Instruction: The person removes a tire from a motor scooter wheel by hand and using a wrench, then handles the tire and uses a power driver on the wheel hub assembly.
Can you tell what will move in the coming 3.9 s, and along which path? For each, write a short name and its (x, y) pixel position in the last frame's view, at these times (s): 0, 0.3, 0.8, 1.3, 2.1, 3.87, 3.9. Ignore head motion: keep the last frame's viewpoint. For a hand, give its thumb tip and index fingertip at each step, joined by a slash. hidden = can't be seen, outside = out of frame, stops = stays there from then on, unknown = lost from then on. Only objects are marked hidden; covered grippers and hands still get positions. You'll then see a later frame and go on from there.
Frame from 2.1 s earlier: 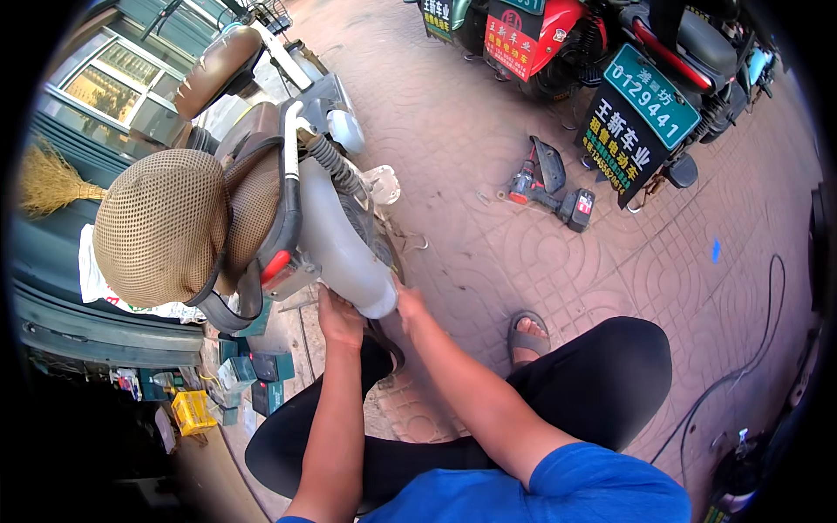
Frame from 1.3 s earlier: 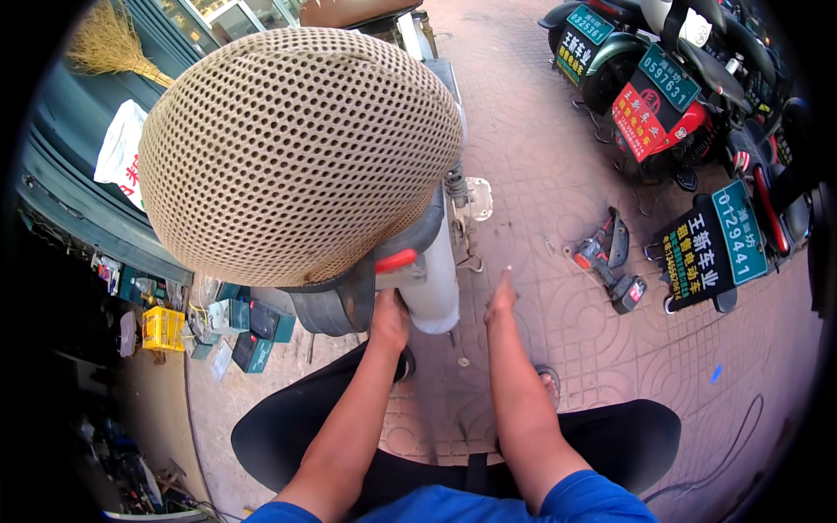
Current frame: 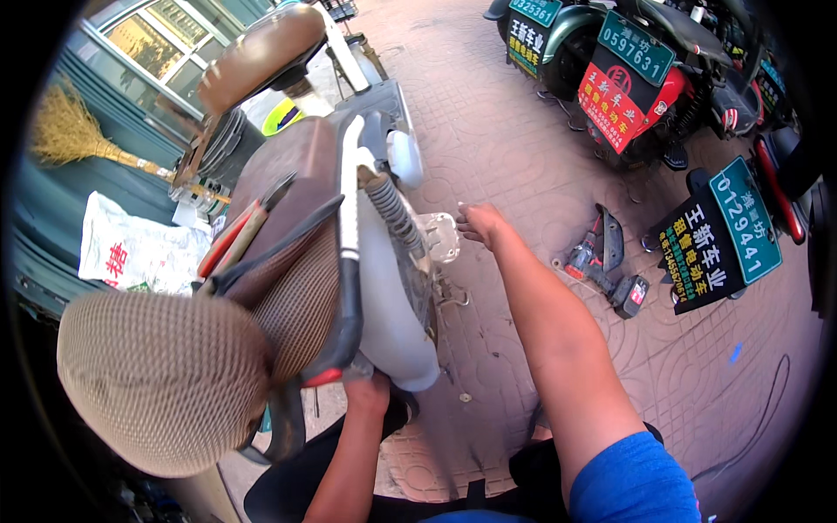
left hand: (351, 340)/(363, 325) (353, 349)/(364, 336) (354, 355)/(363, 343) (355, 351)/(366, 338) stops
right hand: (457, 206)/(456, 215) (426, 221)/(413, 229) (428, 235)/(412, 238) (432, 239)/(421, 241) (421, 243)/(410, 241) (415, 209)/(407, 219) (415, 207)/(405, 218)

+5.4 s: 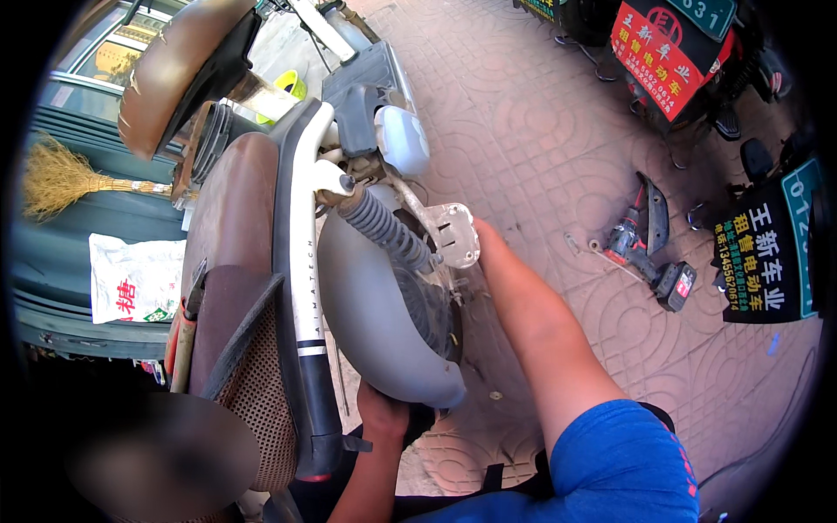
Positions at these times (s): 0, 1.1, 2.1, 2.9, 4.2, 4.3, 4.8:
scooter rear wheel with black tire: (433, 307) (461, 347) (395, 325) (388, 335) (403, 355) (401, 365) (404, 368)
left hand: (373, 367)/(384, 351) (378, 351)/(392, 338) (412, 342)/(432, 326) (406, 384)/(426, 370) (417, 388)/(437, 377) (421, 393)/(434, 384) (309, 355)/(306, 345)
right hand: (432, 223)/(422, 223) (476, 316)/(471, 322) (498, 357)/(508, 338) (469, 342)/(467, 330) (481, 376)/(479, 368) (478, 378)/(468, 373) (476, 379)/(461, 372)

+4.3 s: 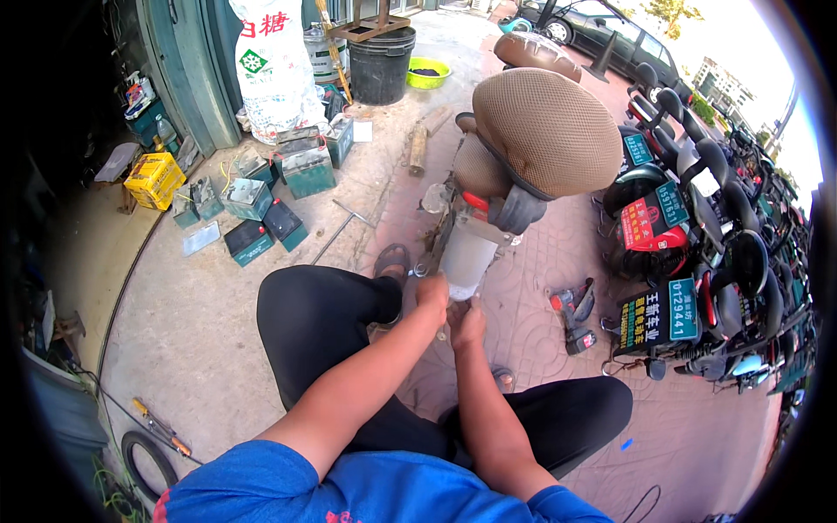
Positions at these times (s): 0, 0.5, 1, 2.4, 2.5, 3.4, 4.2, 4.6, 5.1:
silver combination wrench: (418, 269) (418, 269) (418, 269) (387, 300) (405, 294) (426, 340) (447, 366) stops
red-handled pliers: (485, 108) (485, 108) (485, 108) (485, 108) (485, 108) hidden (402, 225) (419, 222) (418, 222)
left hand: (442, 273)/(444, 279) (401, 193)/(391, 189) (322, 274)/(316, 268) (367, 264)/(378, 256) (380, 219)/(390, 205) (546, 113)/(550, 114) (406, 243)/(408, 247) (424, 257)/(431, 260) (430, 263)/(432, 264)
right hand: (473, 294)/(462, 291) (475, 292)/(459, 288) (458, 323)/(448, 323) (384, 310)/(388, 309) (394, 293)/(395, 304) (448, 342)/(450, 342) (382, 268)/(383, 263) (415, 272)/(412, 277) (421, 275)/(418, 278)

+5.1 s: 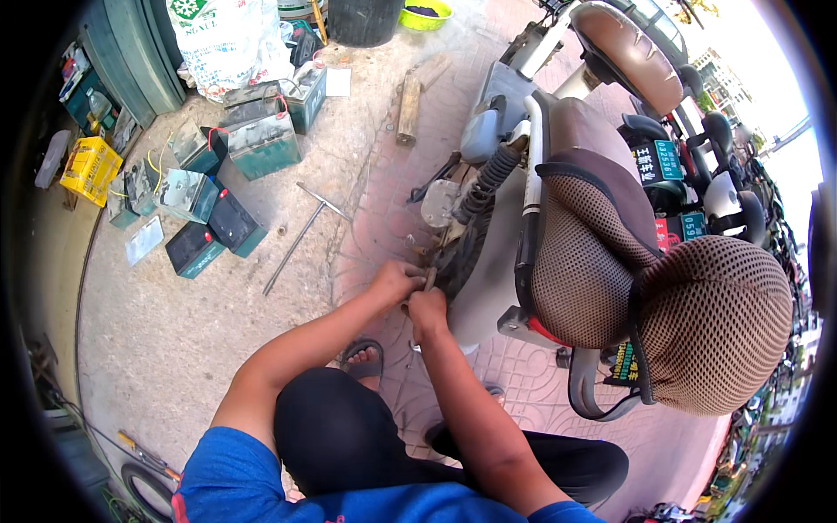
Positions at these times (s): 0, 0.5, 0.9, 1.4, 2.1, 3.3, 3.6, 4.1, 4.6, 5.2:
red-handled pliers: (429, 281) (425, 278) (426, 273) (429, 273) (417, 284) (433, 267) (431, 266) (426, 266) (424, 262) (421, 275)
left hand: (424, 281)/(425, 278) (415, 263)/(412, 252) (416, 257)/(421, 248) (414, 257)/(420, 245) (405, 255)/(411, 259) (409, 265)/(419, 273) (404, 264)/(412, 275) (399, 260)/(405, 268) (395, 241)/(409, 248) (429, 230)/(429, 228)
right hand: (412, 294)/(408, 293) (416, 291)/(412, 291) (413, 279)/(409, 278) (418, 276)/(414, 280) (415, 271)/(405, 272) (409, 275)/(403, 273) (411, 271)/(408, 274) (404, 267)/(404, 270) (404, 270)/(400, 274) (411, 269)/(410, 276)

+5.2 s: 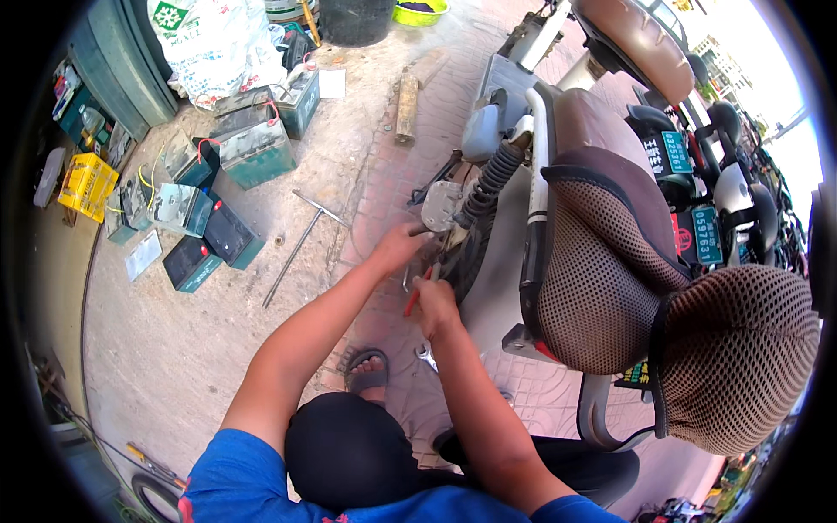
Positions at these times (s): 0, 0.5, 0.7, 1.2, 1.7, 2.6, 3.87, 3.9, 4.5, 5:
red-handled pliers: (422, 285) (432, 274) (437, 258) (450, 249) (459, 251) (435, 286) stops
left hand: (431, 235)/(431, 233) (431, 246)/(441, 232) (432, 249)/(442, 234) (428, 244)/(435, 231) (456, 262)/(458, 234) (419, 309)/(432, 273) (421, 316)/(429, 279) (421, 316)/(429, 280) (404, 283)/(408, 256) (420, 300)/(427, 284)
right hand: (413, 277)/(412, 283) (429, 261)/(425, 271) (425, 248)/(422, 261) (461, 222)/(454, 235) (474, 238)/(454, 233) (425, 291)/(420, 285) (419, 306)/(423, 282) (419, 306)/(424, 281) (410, 293)/(410, 284) (421, 300)/(432, 275)

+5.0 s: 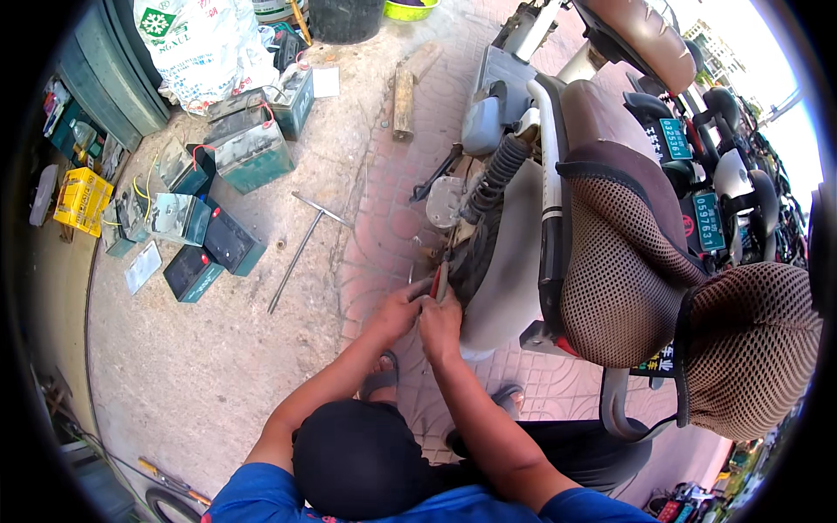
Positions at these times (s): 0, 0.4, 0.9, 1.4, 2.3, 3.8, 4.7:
red-handled pliers: (439, 281) (442, 274) (442, 273) (443, 277) (434, 269) (381, 319) (381, 319)
left hand: (428, 298)/(434, 281) (419, 261)/(416, 240) (422, 257)/(425, 253) (446, 272)/(461, 280) (446, 291)/(433, 297) (415, 280)/(412, 256) (447, 252)/(453, 230)
right hand: (429, 297)/(438, 272) (429, 287)/(432, 273) (432, 285)/(437, 279) (433, 297)/(446, 277) (561, 409)/(564, 386) (602, 379)/(611, 358) (584, 344)/(595, 313)

